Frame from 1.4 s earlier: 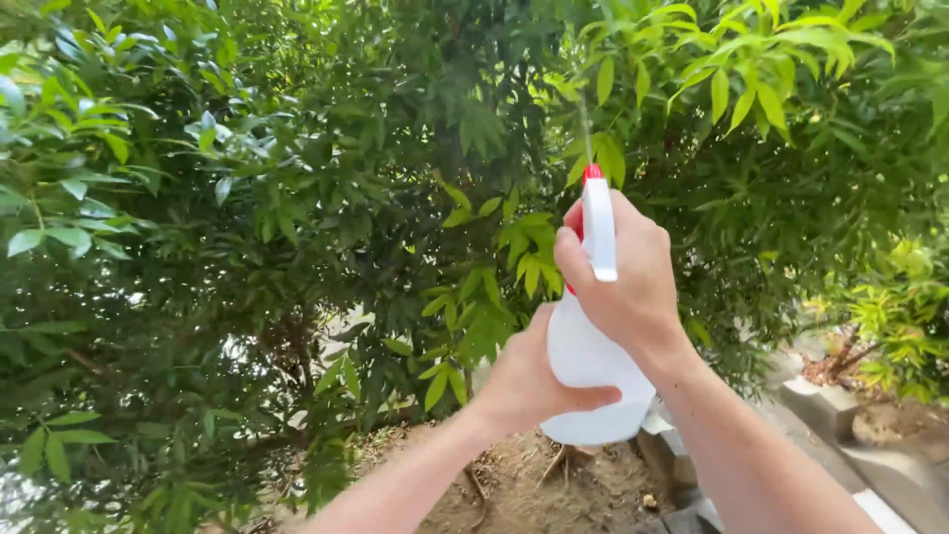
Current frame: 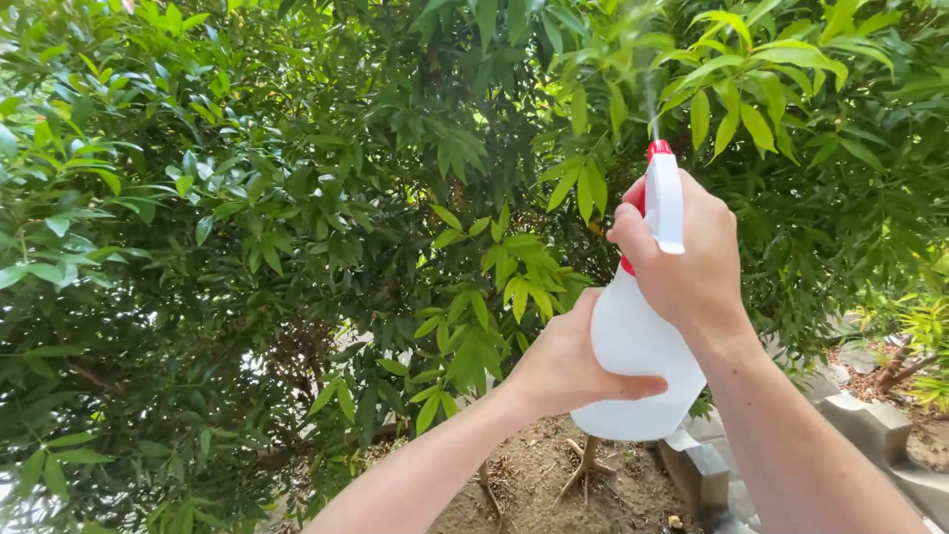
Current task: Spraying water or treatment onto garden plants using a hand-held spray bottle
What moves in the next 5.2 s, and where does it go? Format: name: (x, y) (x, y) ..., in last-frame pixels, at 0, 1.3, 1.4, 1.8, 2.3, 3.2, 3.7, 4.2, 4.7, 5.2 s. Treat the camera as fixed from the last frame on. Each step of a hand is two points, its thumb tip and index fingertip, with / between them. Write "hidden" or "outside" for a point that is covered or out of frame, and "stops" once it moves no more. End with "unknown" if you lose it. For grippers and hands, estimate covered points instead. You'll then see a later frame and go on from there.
white spray bottle with red nozzle: (648, 323) (542, 327) (521, 334) (470, 343) (446, 346) (356, 414) (417, 396) (612, 420) (645, 419) (625, 419)
left hand: (661, 391)/(619, 304) (562, 387)/(522, 317) (542, 388)/(505, 324) (488, 390)/(458, 325) (459, 398)/(439, 332) (377, 445)/(348, 390) (430, 448)/(411, 380) (601, 497)/(598, 403) (666, 484)/(669, 373) (648, 462)/(662, 380)
right hand: (618, 215)/(624, 209) (499, 234)/(507, 227) (482, 241)/(487, 244) (424, 251)/(431, 258) (406, 248)/(413, 255) (292, 316)/(298, 323) (369, 304)/(381, 307) (599, 310)/(601, 314) (624, 308)/(638, 306) (614, 304)/(618, 305)

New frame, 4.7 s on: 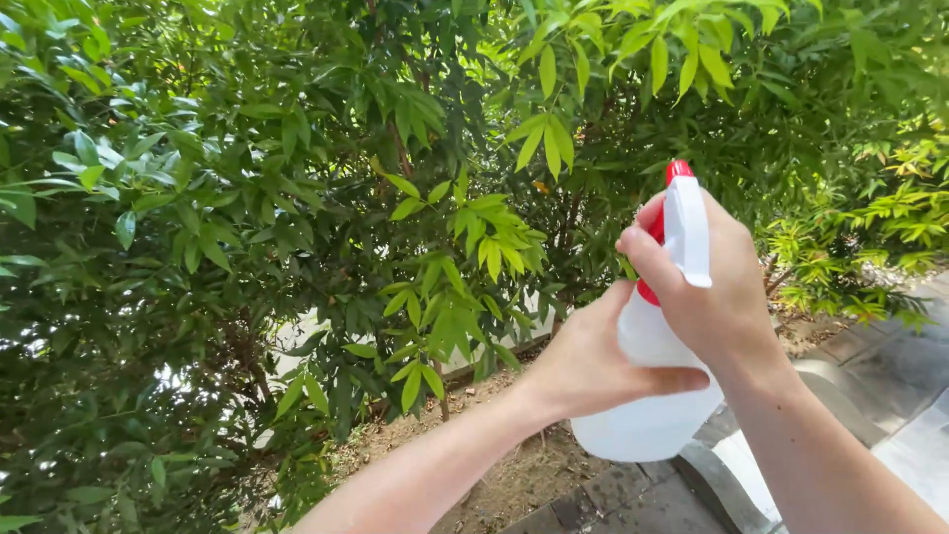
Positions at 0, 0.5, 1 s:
white spray bottle with red nozzle: (660, 335) (644, 338) (654, 355)
left hand: (699, 382)/(667, 294) (683, 367)/(666, 300) (686, 371)/(678, 320)

